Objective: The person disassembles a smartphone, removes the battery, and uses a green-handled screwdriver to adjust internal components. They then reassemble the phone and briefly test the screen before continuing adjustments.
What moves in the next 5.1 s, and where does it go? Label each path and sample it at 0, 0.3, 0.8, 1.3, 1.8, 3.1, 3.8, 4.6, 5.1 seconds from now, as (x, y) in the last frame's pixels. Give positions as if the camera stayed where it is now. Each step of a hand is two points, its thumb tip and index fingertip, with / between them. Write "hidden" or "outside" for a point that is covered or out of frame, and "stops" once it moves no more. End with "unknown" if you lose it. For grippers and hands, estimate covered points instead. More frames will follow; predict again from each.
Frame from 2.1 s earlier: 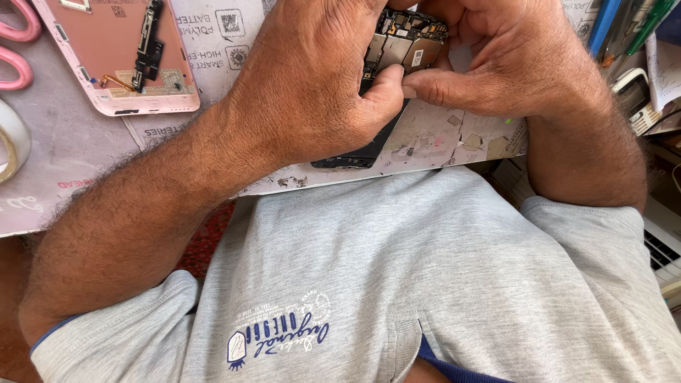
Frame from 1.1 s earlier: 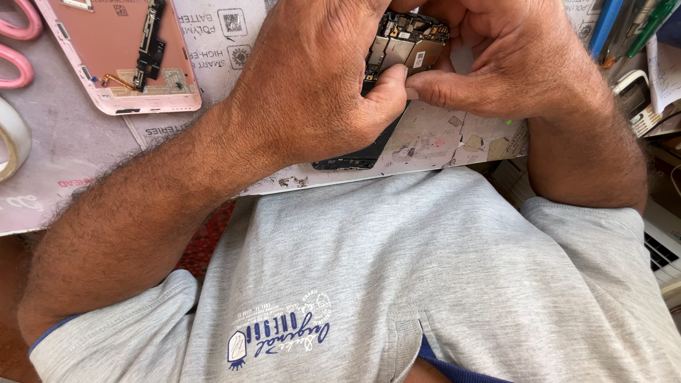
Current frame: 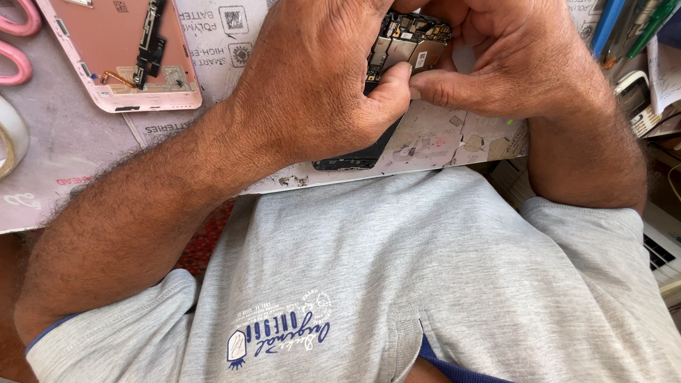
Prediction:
opened smartphone with black battery: (381, 94) (380, 95) (378, 93) (376, 94) (381, 97) (371, 46) (372, 52) (377, 68) (374, 69)
left hand: (383, 70)/(400, 0) (382, 71)/outside (381, 70)/outside (398, 50)/outside (415, 35)/outside (372, 37)/outside (375, 36)/outside (388, 50)/(379, 19) (386, 49)/(378, 11)
right hand: (411, 90)/(400, 7) (409, 90)/(398, 5) (412, 92)/(398, 11) (406, 72)/outside (422, 62)/outside (416, 45)/(417, 13) (424, 33)/(426, 9) (418, 52)/(421, 17) (420, 54)/(424, 25)

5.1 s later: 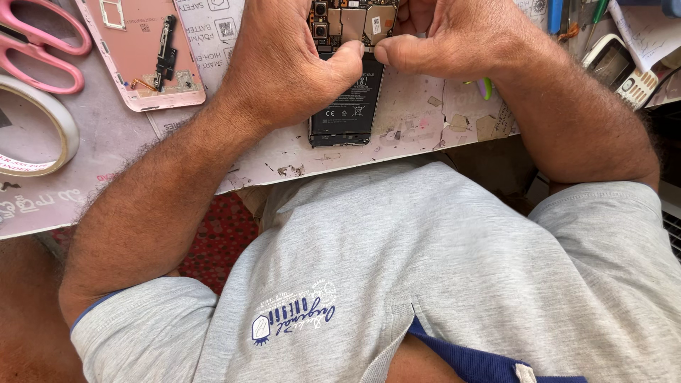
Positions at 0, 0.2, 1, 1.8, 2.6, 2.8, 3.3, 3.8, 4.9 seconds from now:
opened smartphone with black battery: (347, 70) (346, 68) (345, 69) (347, 65) (347, 71) (347, 70) (346, 46) (350, 48) (352, 47)
left hand: (350, 51)/(337, 23) (349, 47)/(340, 13) (346, 47)/(335, 27) (348, 44)/(332, 35) (350, 49)/(335, 22) (349, 51)/(335, 18) (357, 12)/outside (360, 17)/outside (360, 15)/outside
right hand: (383, 54)/(384, 33) (383, 48)/(387, 31) (386, 51)/(391, 39) (383, 47)/(392, 41) (387, 57)/(391, 45) (381, 52)/(385, 39) (371, 21)/outside (380, 19)/outside (378, 19)/outside

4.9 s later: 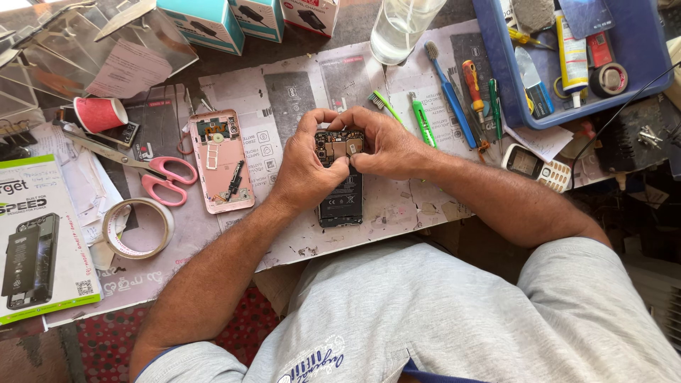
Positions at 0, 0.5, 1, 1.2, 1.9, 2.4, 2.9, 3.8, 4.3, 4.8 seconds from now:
left hand: (342, 161)/(337, 118) (336, 158)/(322, 117) (336, 166)/(325, 143) (339, 164)/(324, 139) (334, 169)/(322, 151) (334, 170)/(323, 146) (326, 164)/(330, 144) (330, 165)/(329, 151) (339, 164)/(332, 151) (332, 159)/(336, 143)
right hand: (354, 162)/(332, 130) (357, 170)/(331, 128) (359, 170)/(348, 157) (349, 169)/(345, 160) (361, 173)/(365, 172) (358, 170)/(362, 173) (359, 166)/(354, 155) (361, 161)/(372, 164) (358, 166)/(360, 167) (352, 165)/(345, 154)

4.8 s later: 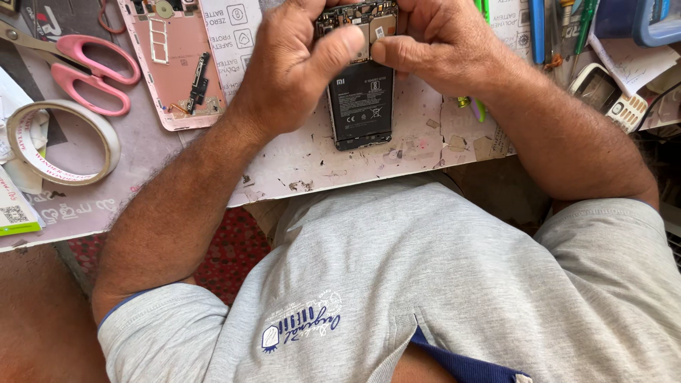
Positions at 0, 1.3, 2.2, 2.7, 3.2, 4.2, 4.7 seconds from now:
opened smartphone with black battery: (361, 77) (360, 72) (352, 77) (363, 56) (368, 66) stops
left hand: (352, 42)/(359, 11) (347, 33)/(358, 21) (358, 55)/(351, 40) (350, 48)/(352, 44) (350, 47)/(362, 19) (344, 21)/(350, 24) (344, 9)/(351, 21)
right hand: (378, 52)/(367, 32) (390, 49)/(386, 47) (387, 58)/(389, 64) (401, 34)/(407, 50) (382, 52)/(377, 28) (383, 57)/(381, 25) (383, 24)/(374, 21)

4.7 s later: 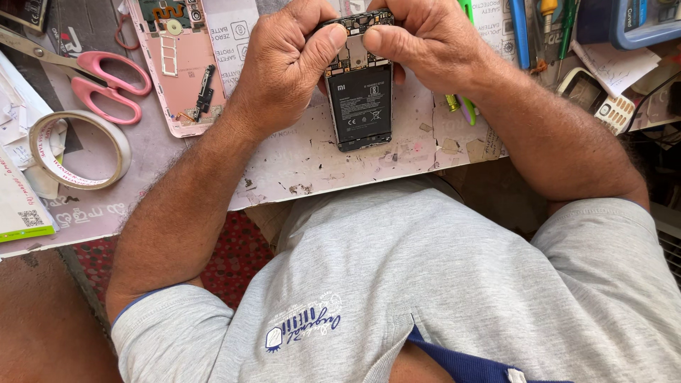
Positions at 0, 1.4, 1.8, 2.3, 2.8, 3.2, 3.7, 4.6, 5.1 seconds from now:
opened smartphone with black battery: (360, 80) (357, 97) (365, 85) (362, 71) (362, 66) (362, 67) (361, 71) (357, 71) (355, 75)
left hand: (338, 32)/(345, 42) (348, 89)/(354, 19) (341, 96)/(355, 19) (343, 84)/(351, 10) (345, 81)/(349, 12) (349, 77)/(349, 16) (344, 80)/(347, 18) (340, 81)/(348, 18) (340, 69)/(339, 10)
right hand: (373, 44)/(366, 42) (366, 75)/(351, 35) (374, 61)/(362, 16) (374, 51)/(362, 10) (381, 50)/(364, 11) (380, 45)/(366, 17) (378, 46)/(364, 17) (378, 51)/(359, 18) (374, 58)/(360, 28)

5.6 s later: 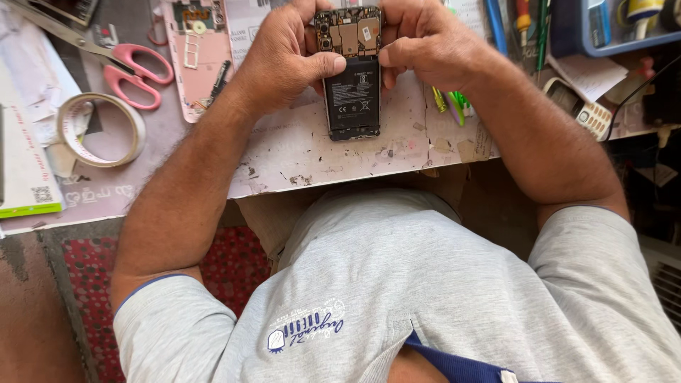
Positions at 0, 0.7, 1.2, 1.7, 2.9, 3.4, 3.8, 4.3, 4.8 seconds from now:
left hand: (341, 61)/(343, 24) (350, 64)/(349, 25) (360, 42)/(349, 1) (362, 42)/(352, 0) (359, 50)/(351, 9) (359, 52)/(353, 13) (347, 46)/(341, 6) (318, 60)/(340, 30) (332, 57)/(342, 19)
right hand: (384, 60)/(361, 44) (373, 60)/(362, 50) (373, 47)/(365, 34) (376, 45)/(365, 33) (376, 51)/(363, 41) (373, 56)/(362, 40) (375, 47)/(364, 26) (376, 58)/(360, 40) (366, 60)/(359, 40)

